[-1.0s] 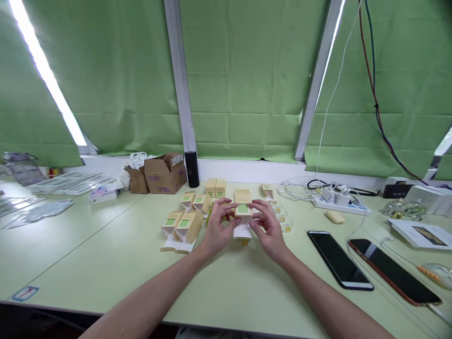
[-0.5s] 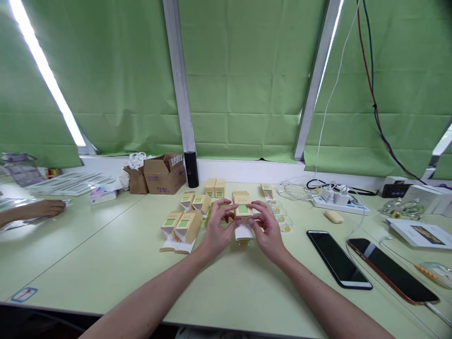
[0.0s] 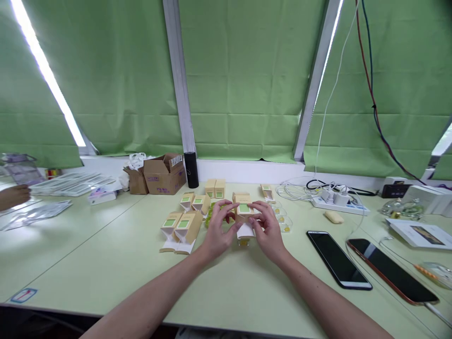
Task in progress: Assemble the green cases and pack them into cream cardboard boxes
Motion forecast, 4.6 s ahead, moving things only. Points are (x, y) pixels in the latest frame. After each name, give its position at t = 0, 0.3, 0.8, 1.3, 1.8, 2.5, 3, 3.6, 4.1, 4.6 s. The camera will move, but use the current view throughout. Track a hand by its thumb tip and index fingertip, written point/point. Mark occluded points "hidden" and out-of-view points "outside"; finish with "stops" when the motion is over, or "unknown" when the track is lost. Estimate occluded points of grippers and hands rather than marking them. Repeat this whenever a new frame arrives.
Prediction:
left hand: (240, 221)/(239, 205) (250, 242)/(240, 200) (243, 226)/(239, 201) (239, 222)/(236, 203) (238, 219)/(233, 204) (238, 218)/(233, 205) (239, 222)/(234, 204) (240, 218)/(237, 206) stops
right hand: (252, 217)/(248, 207) (254, 215)/(251, 205) (251, 217)/(249, 206) (252, 219)/(247, 207) (251, 222)/(245, 208) (246, 224)/(245, 209) (247, 221)/(245, 208) stops

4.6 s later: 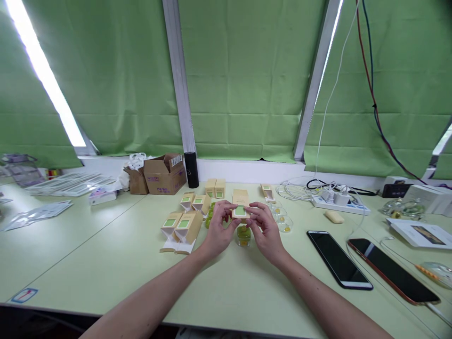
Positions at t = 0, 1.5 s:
cream cardboard box with green label: (240, 213) (232, 196)
left hand: (239, 218)/(237, 208) (234, 213)/(223, 196)
right hand: (249, 218)/(244, 211) (242, 232)/(239, 207)

